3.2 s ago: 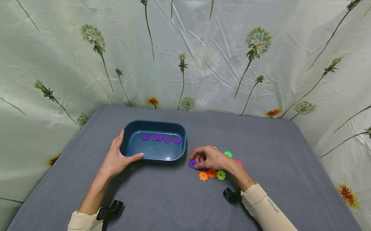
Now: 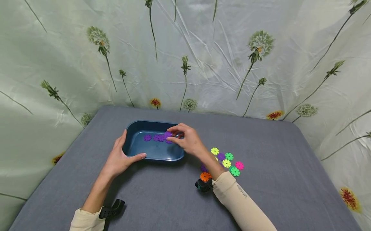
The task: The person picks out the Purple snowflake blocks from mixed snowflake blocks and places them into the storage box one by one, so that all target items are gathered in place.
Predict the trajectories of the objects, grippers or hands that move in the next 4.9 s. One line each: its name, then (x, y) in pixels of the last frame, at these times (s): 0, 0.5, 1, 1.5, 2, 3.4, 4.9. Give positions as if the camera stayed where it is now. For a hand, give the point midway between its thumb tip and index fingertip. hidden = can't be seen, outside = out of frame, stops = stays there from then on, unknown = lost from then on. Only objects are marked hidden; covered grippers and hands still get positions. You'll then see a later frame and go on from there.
purple snowflake block: (168, 135) (161, 137) (158, 138) (152, 137) (148, 139) (140, 146) (140, 146)
right hand: (165, 136) (157, 138) (154, 139) (148, 139) (144, 140) (137, 142) (165, 132)

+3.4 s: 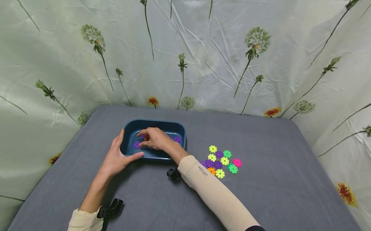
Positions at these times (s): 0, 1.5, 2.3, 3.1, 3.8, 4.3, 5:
right hand: (135, 142) (162, 131) (175, 133) (189, 139) (197, 150) (203, 155) (205, 163)

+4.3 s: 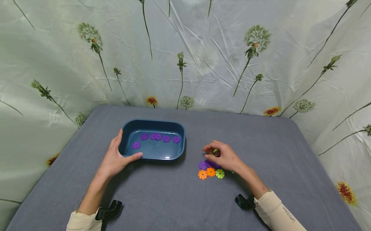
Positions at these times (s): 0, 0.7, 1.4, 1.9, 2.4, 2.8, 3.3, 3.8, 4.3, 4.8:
purple snowflake block: (209, 164) (209, 164) (208, 163) (206, 159) (206, 150) (203, 146) (198, 145) (191, 139) (181, 136) (171, 134)
right hand: (203, 155) (205, 163) (205, 165) (203, 161) (204, 151) (200, 147) (195, 146) (188, 140) (177, 137) (167, 136)

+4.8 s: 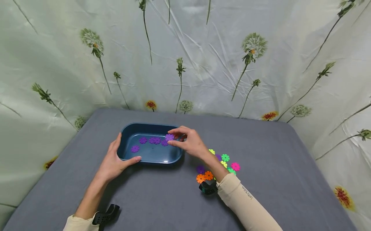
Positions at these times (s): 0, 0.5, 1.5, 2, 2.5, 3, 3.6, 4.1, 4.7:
purple snowflake block: (170, 137) (164, 138) (155, 138) (150, 141) (147, 143) (145, 148) stops
right hand: (166, 139) (160, 139) (150, 139) (146, 141) (143, 145) (140, 148) (142, 145) (146, 141) (156, 139)

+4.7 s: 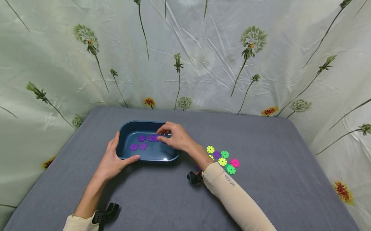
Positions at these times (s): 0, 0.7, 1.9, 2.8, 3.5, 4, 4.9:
right hand: (155, 137) (166, 136) (188, 139) (204, 145) (214, 150) (215, 155) (213, 152)

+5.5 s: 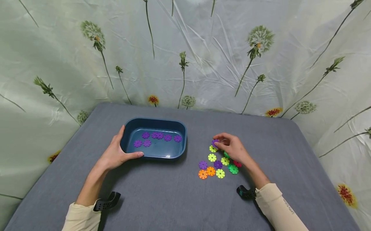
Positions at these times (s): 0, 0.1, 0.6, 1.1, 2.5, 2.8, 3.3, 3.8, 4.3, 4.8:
purple snowflake block: (215, 143) (214, 143) (210, 142) (207, 142) (191, 132) (184, 130) (175, 130) (169, 132) (164, 135) (161, 138)
right hand: (213, 143) (212, 143) (208, 143) (204, 143) (188, 132) (181, 132) (173, 131) (166, 132) (160, 136) (157, 139)

